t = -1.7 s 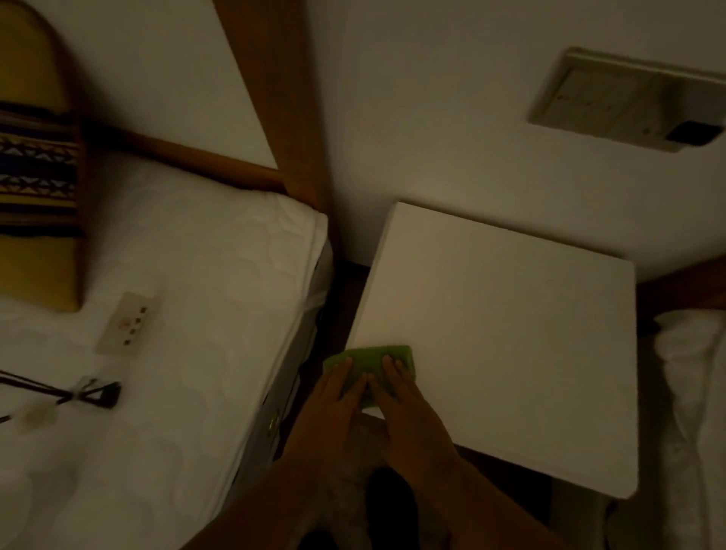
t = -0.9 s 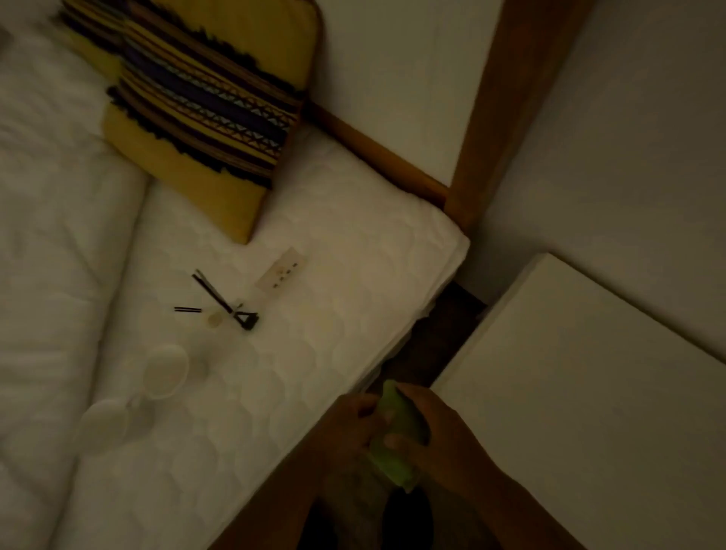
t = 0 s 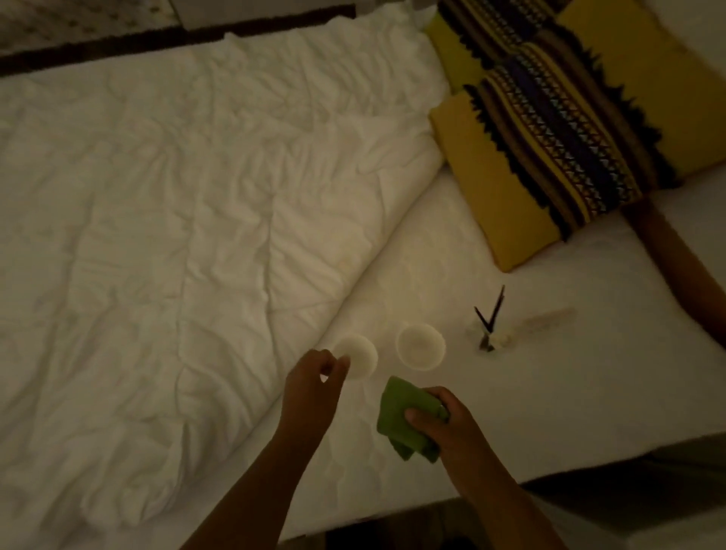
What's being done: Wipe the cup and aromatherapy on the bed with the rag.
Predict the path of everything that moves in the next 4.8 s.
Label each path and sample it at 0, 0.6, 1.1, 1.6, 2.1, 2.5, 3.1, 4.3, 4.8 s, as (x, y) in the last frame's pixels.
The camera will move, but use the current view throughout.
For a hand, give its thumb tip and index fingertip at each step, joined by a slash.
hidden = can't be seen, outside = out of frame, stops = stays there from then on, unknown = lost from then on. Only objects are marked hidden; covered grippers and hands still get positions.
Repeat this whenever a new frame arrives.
green rag: (408, 417) (382, 414) (380, 387) (352, 370) (384, 346) (358, 368) (364, 380) (393, 425) (416, 419)
white cup: (356, 357) (356, 356) (347, 356) (351, 340) (360, 382) (347, 341) (359, 345) (342, 350) (347, 340)
left hand: (346, 357)/(339, 376) (366, 376)/(333, 328) (352, 351)/(345, 342) (335, 331)/(372, 343) (334, 354)/(369, 351) (328, 340)/(364, 341) (343, 339)/(363, 345) (363, 370)/(331, 334) (344, 346)/(337, 324)
right hand: (405, 414)/(408, 400) (377, 409)/(380, 394) (378, 386)/(380, 361) (345, 354)/(356, 340) (384, 330)/(396, 332) (355, 351)/(364, 348) (355, 362)/(371, 344) (388, 403)/(401, 411) (410, 398)/(425, 407)

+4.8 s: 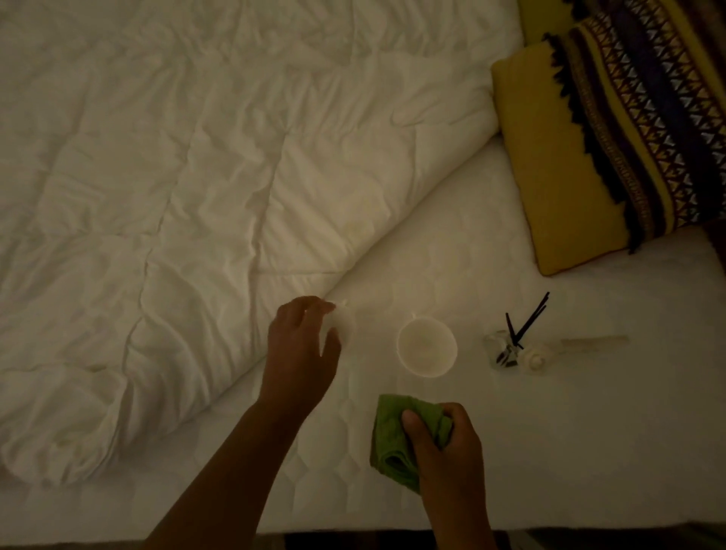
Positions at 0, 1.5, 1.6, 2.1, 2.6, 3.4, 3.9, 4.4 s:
green rag: (406, 439) (431, 342) (424, 340) (433, 301) (427, 310) (408, 379) (426, 399) (439, 413)
white cup: (338, 325) (321, 327) stops
white cup: (427, 347) (422, 283) (418, 284) (360, 312) (367, 321) (434, 320) (414, 373) (421, 328)
left hand: (335, 330)/(331, 302) (410, 275)/(401, 262) (395, 274)/(395, 260) (325, 253)/(386, 252) (369, 259)/(377, 246) (435, 298)/(400, 281) (416, 324)/(423, 316) (406, 282)/(406, 293)
right hand: (404, 411)/(421, 426) (442, 298)/(446, 293) (442, 301)/(440, 304) (432, 268)/(416, 277) (444, 261)/(424, 286) (400, 336)/(429, 329) unknown

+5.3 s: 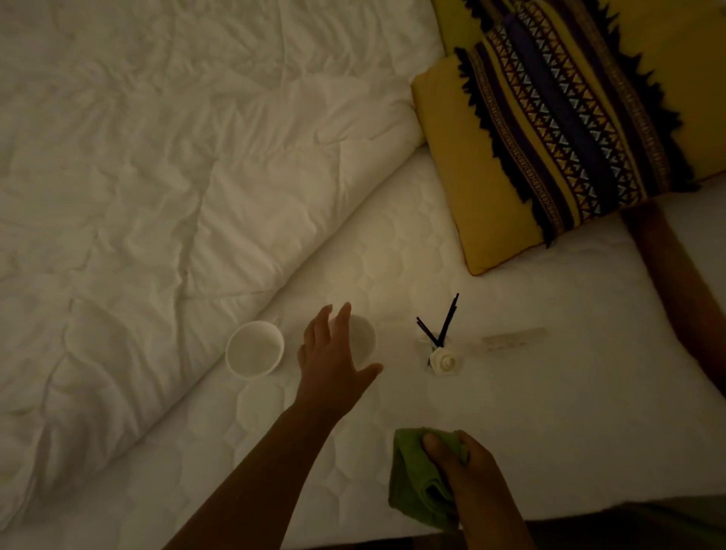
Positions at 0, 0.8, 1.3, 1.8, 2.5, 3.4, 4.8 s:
green rag: (424, 476) (482, 440) (488, 416) (449, 377) (408, 365) (395, 362) (455, 399)
reed diffuser with white flower: (438, 352) (438, 351) (446, 347) (425, 319) (321, 362) (314, 343) (392, 344)
left hand: (382, 364)/(346, 303) (447, 359)/(441, 343) (442, 340)/(453, 335) (423, 331)/(447, 322) (312, 346)/(346, 359) (312, 321)/(341, 326) (400, 335)/(400, 315)
right hand: (418, 434)/(423, 452) (481, 407)/(489, 424) (489, 392)/(495, 398) (451, 339)/(454, 334) (389, 324)/(370, 333) (374, 308)/(356, 318) (467, 355)/(473, 380)

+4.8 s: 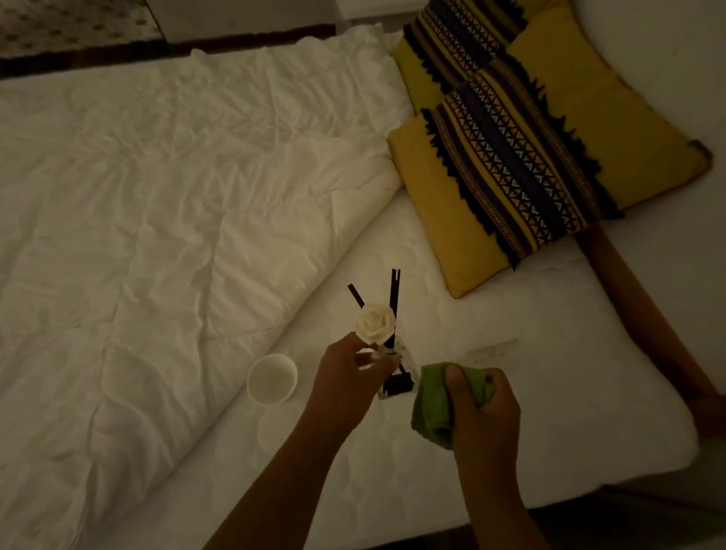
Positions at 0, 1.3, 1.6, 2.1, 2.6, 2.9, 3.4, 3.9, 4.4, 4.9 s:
green rag: (445, 403) (492, 412) (519, 418) (524, 410) (477, 392) (448, 387) (401, 403) (348, 421) (372, 425) (449, 432)
reed diffuser with white flower: (391, 363) (417, 355) stops
no-smoking sign: (491, 352) (491, 352) (491, 352) (503, 365) (448, 376) (415, 395) (359, 413) (350, 422) (340, 431) (387, 437)
left hand: (397, 355)/(396, 339) (434, 397)/(421, 386) (480, 364)/(464, 341) (486, 360)/(493, 371) (451, 382)/(469, 392) (401, 367)/(417, 387) (327, 386)/(353, 400) (310, 388)/(348, 388) (318, 387)/(339, 402) (369, 413)/(376, 417)
right hand: (450, 367)/(457, 387) (487, 385)/(499, 402) (516, 388)/(522, 405) (520, 382)/(525, 379) (484, 359)/(501, 346) (448, 354)/(458, 359) (403, 363)/(416, 382) (340, 388)/(374, 384) (369, 393)/(388, 400) (453, 397)/(450, 413)

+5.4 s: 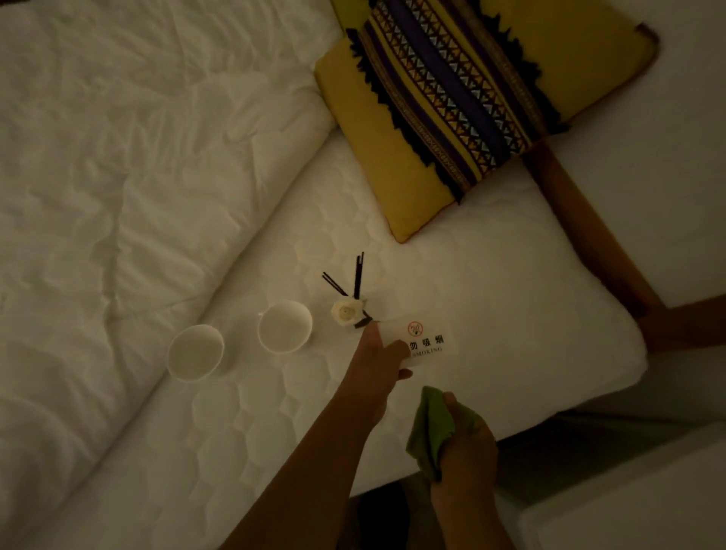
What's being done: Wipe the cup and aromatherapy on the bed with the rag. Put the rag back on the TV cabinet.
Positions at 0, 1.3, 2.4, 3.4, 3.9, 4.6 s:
green rag: (436, 431) (446, 399) hidden hidden hidden hidden
no-smoking sign: (417, 338) (443, 279) hidden hidden hidden hidden
left hand: (403, 347)/(401, 325) (433, 325)/(404, 288) unknown
right hand: (447, 389)/(439, 403) (450, 359)/(453, 375) unknown

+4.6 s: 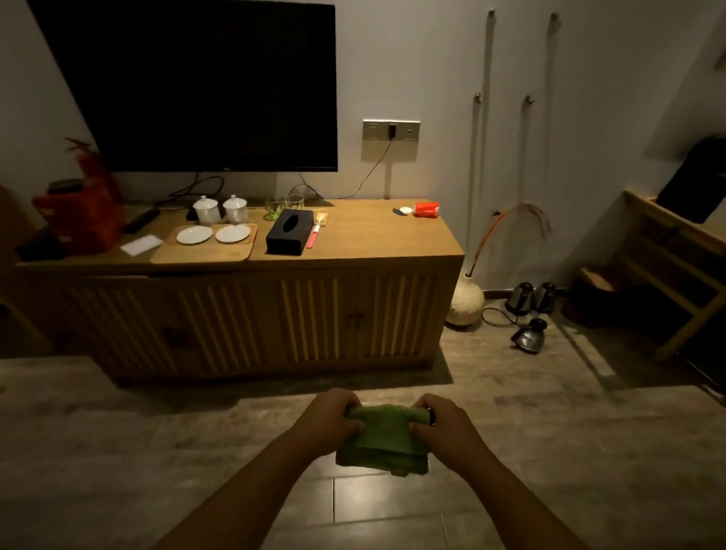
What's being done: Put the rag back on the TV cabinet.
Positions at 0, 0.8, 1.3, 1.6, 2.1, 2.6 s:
green rag: (385, 439) (399, 251) (396, 238) (401, 236) (401, 238) hidden
left hand: (362, 421)/(362, 412) (388, 249)/(383, 249) (383, 238)/(382, 238) (388, 236)/(387, 235) (391, 235)/(381, 232) (427, 221)/(424, 223)
right hand: (413, 425)/(414, 423) (410, 244)/(411, 244) (408, 234)/(410, 233) (412, 232)/(415, 232) (410, 235)/(416, 231) (446, 224)/(449, 226)

